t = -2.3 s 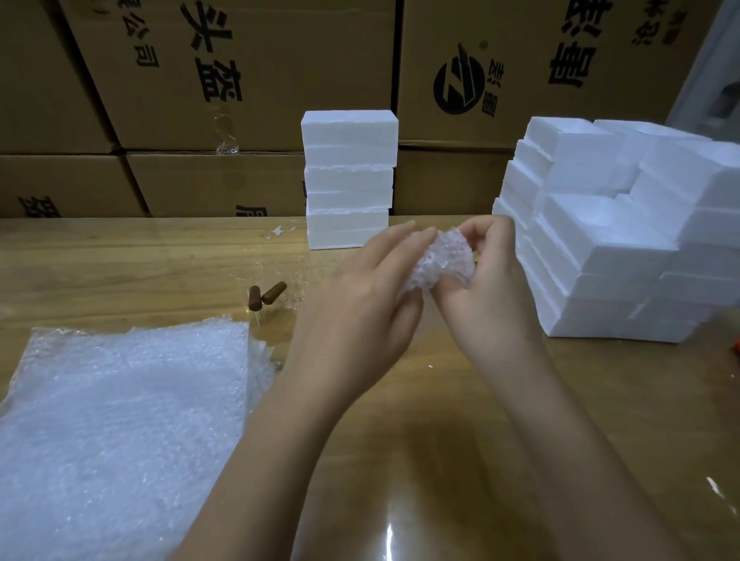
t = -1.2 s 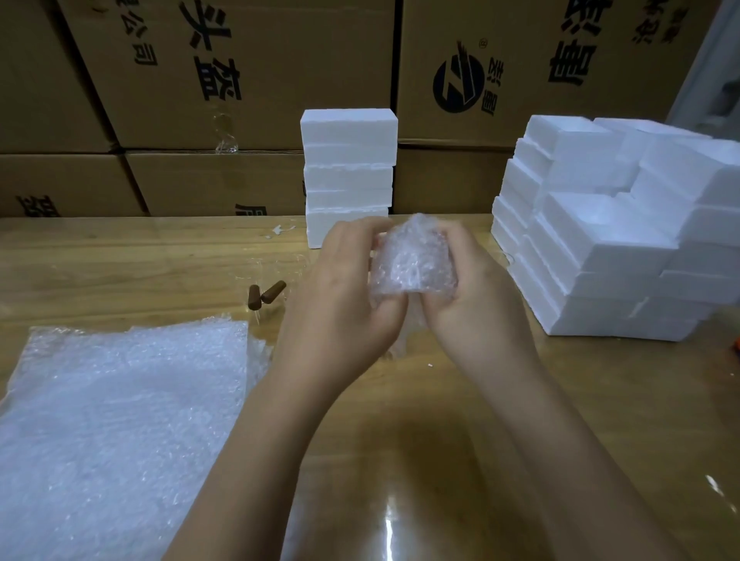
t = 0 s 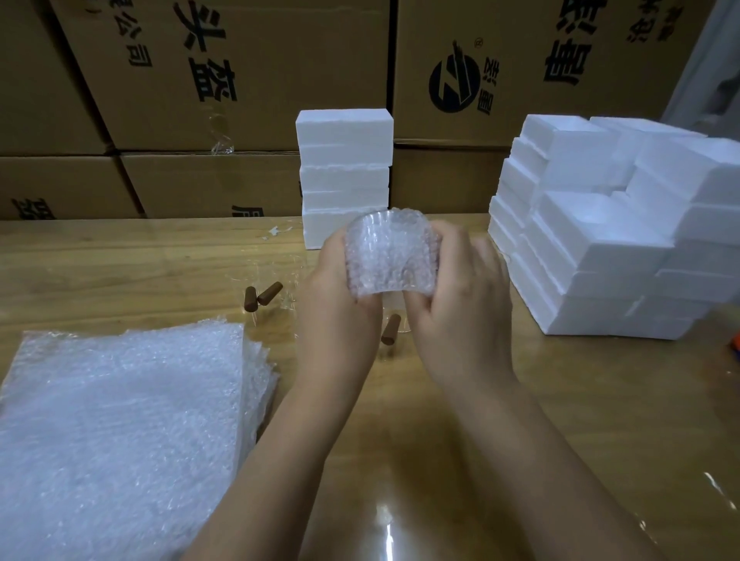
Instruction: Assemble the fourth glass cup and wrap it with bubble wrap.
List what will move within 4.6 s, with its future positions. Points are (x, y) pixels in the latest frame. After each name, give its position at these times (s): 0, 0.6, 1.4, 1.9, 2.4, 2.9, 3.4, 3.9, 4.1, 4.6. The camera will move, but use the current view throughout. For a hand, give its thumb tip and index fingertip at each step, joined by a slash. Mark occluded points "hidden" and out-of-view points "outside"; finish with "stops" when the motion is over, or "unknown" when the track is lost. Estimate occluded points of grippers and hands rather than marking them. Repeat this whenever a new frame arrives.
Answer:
bubble-wrapped glass cup: (391, 252) (418, 262) (385, 282) (364, 301) (383, 326) (369, 328) (371, 323) (382, 340) (378, 369) (394, 411)
left hand: (367, 268)/(378, 231) (413, 292)/(408, 249) (428, 325)/(401, 236) (419, 351)/(399, 265) (425, 372)/(411, 299) (411, 376)/(390, 307) (441, 354)/(407, 317) (450, 386)/(408, 325) (444, 406)/(403, 354) (420, 411)/(397, 385)
right hand: (404, 280)/(422, 236) (433, 277)/(418, 219) (453, 231)/(429, 247) (327, 386)/(373, 361) (370, 375)/(363, 342) (376, 376)/(355, 327) (356, 417)/(363, 367) (352, 444)/(372, 405) (363, 469)/(364, 411) (412, 373)/(397, 396)

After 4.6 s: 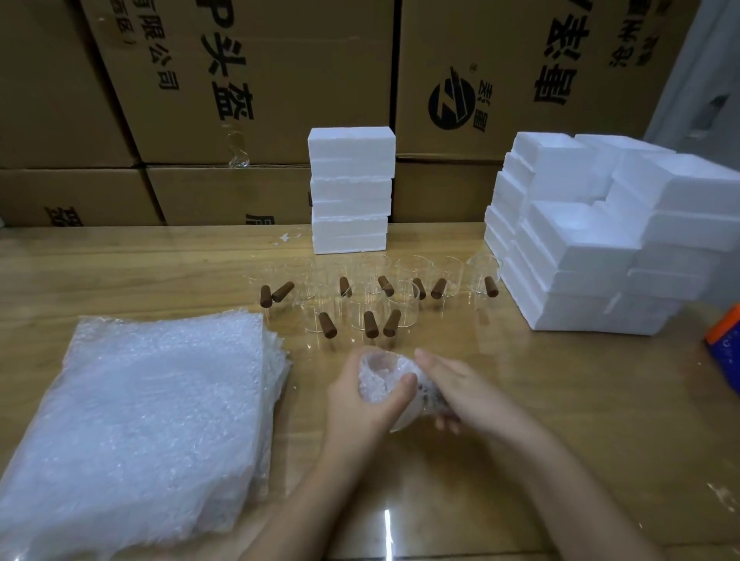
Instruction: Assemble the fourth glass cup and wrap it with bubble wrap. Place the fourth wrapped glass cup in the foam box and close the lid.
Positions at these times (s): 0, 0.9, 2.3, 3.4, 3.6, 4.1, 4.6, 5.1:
bubble-wrapped glass cup: (393, 385) (404, 391) (402, 354) (386, 379) (387, 384) (380, 377) (383, 381) (396, 382)
white foam box base: (578, 235) (578, 235) (419, 402) stops
white foam box lid: (572, 280) (572, 280) (572, 280) (572, 280) (572, 280) (572, 280) (572, 280) (569, 250)
left hand: (415, 381)/(396, 363) (427, 416)/(385, 347) (411, 370)/(386, 326) (402, 389)/(385, 338) (378, 380)/(385, 339) (354, 375)/(378, 355) (368, 358)/(381, 342) (367, 362)/(377, 351)
right hand: (409, 354)/(396, 376) (516, 266)/(521, 248) (464, 417)/(464, 415) (394, 405)/(387, 350) (381, 418)/(379, 378) (367, 419)/(381, 392) (368, 427)/(383, 390) (549, 278)/(542, 242)

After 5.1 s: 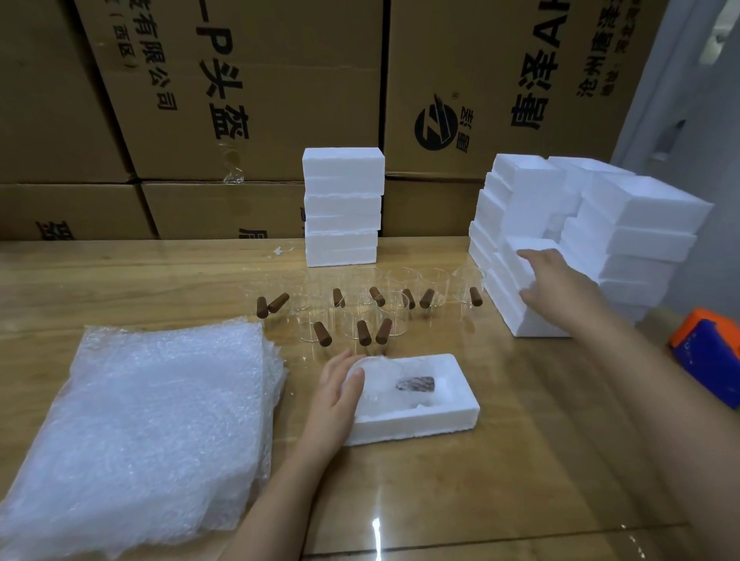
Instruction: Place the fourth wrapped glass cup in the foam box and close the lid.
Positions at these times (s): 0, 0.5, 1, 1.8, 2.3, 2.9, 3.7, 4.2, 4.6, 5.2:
white foam box base: (409, 401) (409, 401) (409, 401) (411, 427) (411, 428) (413, 429) (414, 372) (401, 327) (339, 214) (351, 245)
white foam box lid: (543, 261) (498, 253) (421, 315) (411, 370) (411, 373) (414, 374) (416, 319) (397, 279) (335, 183) (352, 224)
left hand: (362, 367)/(371, 356) (361, 367)/(369, 351) (324, 355)/(346, 339) (347, 365)/(350, 336) (345, 377)/(343, 346) (357, 363)/(354, 393) (379, 312)/(381, 271) (372, 336)/(402, 272) (332, 240)/(327, 181) (352, 264)/(353, 218)
right hand: (527, 287)/(520, 254) (530, 295)/(526, 253) (484, 316)/(474, 310) (454, 336)/(443, 345) (448, 334)/(443, 344) (448, 343)/(441, 360) (459, 298)/(445, 307) (442, 258)/(426, 281) (476, 312)/(460, 331) (461, 337)/(455, 355)

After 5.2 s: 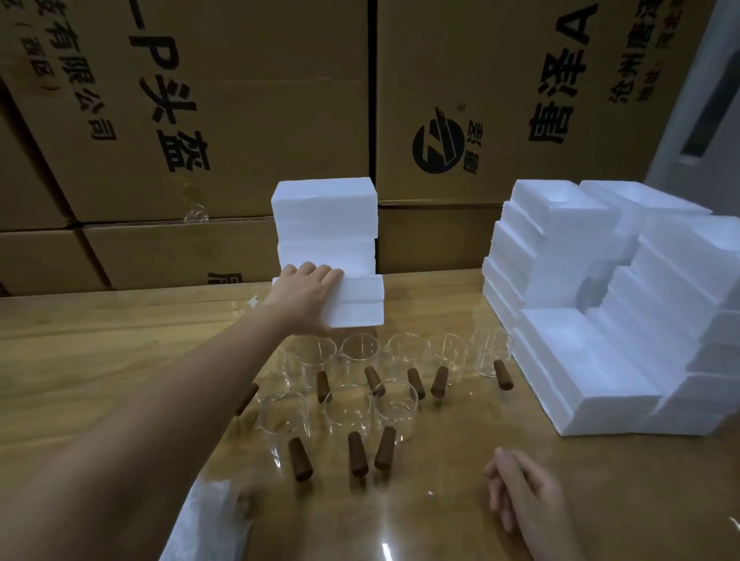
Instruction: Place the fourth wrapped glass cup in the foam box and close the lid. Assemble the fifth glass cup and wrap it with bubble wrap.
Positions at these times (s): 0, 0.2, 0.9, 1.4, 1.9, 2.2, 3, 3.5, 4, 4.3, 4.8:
white foam box base: (338, 313) (342, 311) (336, 320) (333, 157) (328, 173) (328, 172) (322, 178) stops
white foam box lid: (338, 289) (341, 284) (337, 295) (331, 122) (326, 143) (325, 142) (327, 145) (319, 152) stops
left hand: (340, 334)/(340, 272) (347, 333)/(344, 267) (336, 338)/(342, 274) (324, 183)/(325, 105) (324, 193)/(327, 125) (325, 192)/(324, 123) (313, 158)/(297, 109) (421, 285)/(425, 297) (396, 496)/(390, 535) (367, 472)/(372, 500) (366, 476)/(374, 502)
right hand: (491, 451)/(487, 484) (494, 450)/(489, 483) (488, 453)/(484, 486) (486, 455)/(486, 488) (641, 388)/(662, 415) (483, 457)/(489, 493) (483, 455)/(484, 487) (485, 449)/(481, 483) (442, 487)/(449, 514) (427, 502)/(419, 481) (372, 462)/(360, 446)

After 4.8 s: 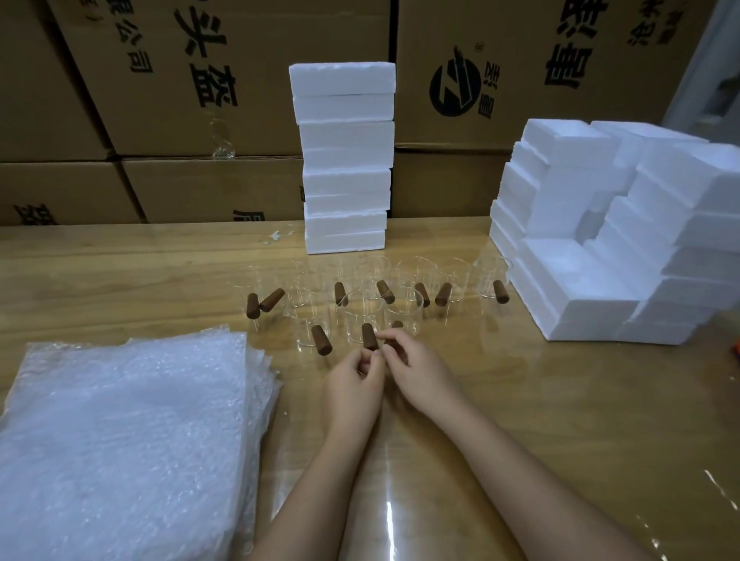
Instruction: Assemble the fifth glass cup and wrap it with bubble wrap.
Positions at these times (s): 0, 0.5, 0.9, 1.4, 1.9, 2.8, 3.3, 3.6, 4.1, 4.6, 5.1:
glass cup with wooden handle: (400, 319) (424, 333) (409, 349) (404, 341) (411, 349) (399, 356) (398, 354) (401, 367) (400, 361) (389, 359) (360, 365)
left hand: (377, 353)/(383, 370) (390, 354)/(392, 376) (390, 342)/(399, 337) (395, 339)/(396, 325) (391, 350)/(411, 323) (397, 346)/(389, 349) (381, 337)/(401, 332) (383, 344)/(418, 348) (388, 349)/(401, 347) (355, 333)/(396, 355) (338, 337)/(392, 351)
right hand: (382, 344)/(372, 334) (448, 344)/(434, 345) (469, 351)/(449, 352) (436, 353)/(422, 367) (435, 369)/(429, 396) (410, 387)/(422, 378) (400, 386)/(406, 398) (392, 416)/(395, 435) (397, 398)/(393, 402) (387, 400)/(413, 331) (359, 429)/(377, 349)

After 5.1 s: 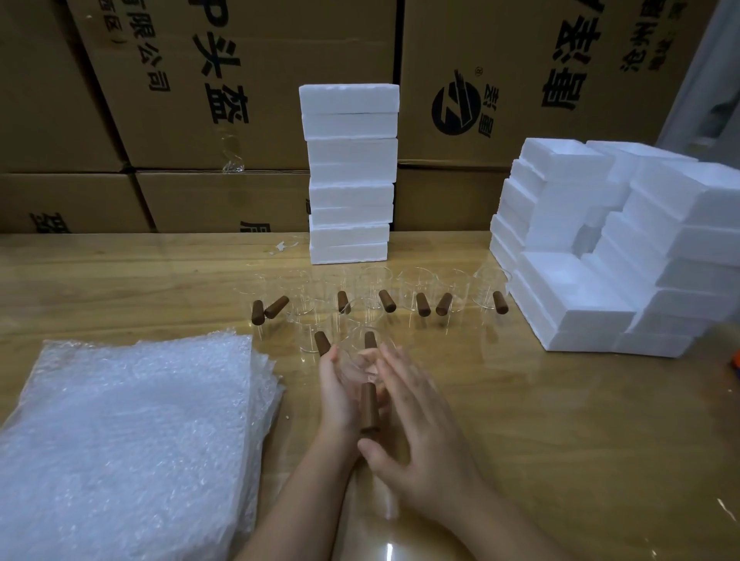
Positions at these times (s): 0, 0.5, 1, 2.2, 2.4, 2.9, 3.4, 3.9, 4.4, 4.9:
glass cup with wooden handle: (361, 370) (381, 381) (404, 389) (408, 393) (410, 396) (385, 378) (374, 369) (421, 390) (429, 385) (427, 388)
left hand: (340, 343)/(392, 356) (359, 341)/(411, 368) (381, 356)/(410, 374) (400, 356)/(420, 376) (396, 357)/(419, 383) (364, 343)/(393, 366) (358, 343)/(398, 362) (425, 376)/(422, 365) (452, 386)/(421, 358) (447, 384)/(437, 361)
right hand: (359, 430)/(377, 352) (368, 423)/(384, 350) (416, 377)/(428, 324) (415, 382)/(400, 381) (425, 373)/(398, 359) (406, 383)/(389, 354) (374, 416)/(383, 348) (435, 368)/(418, 344) (447, 360)/(426, 363) (441, 357)/(425, 373)

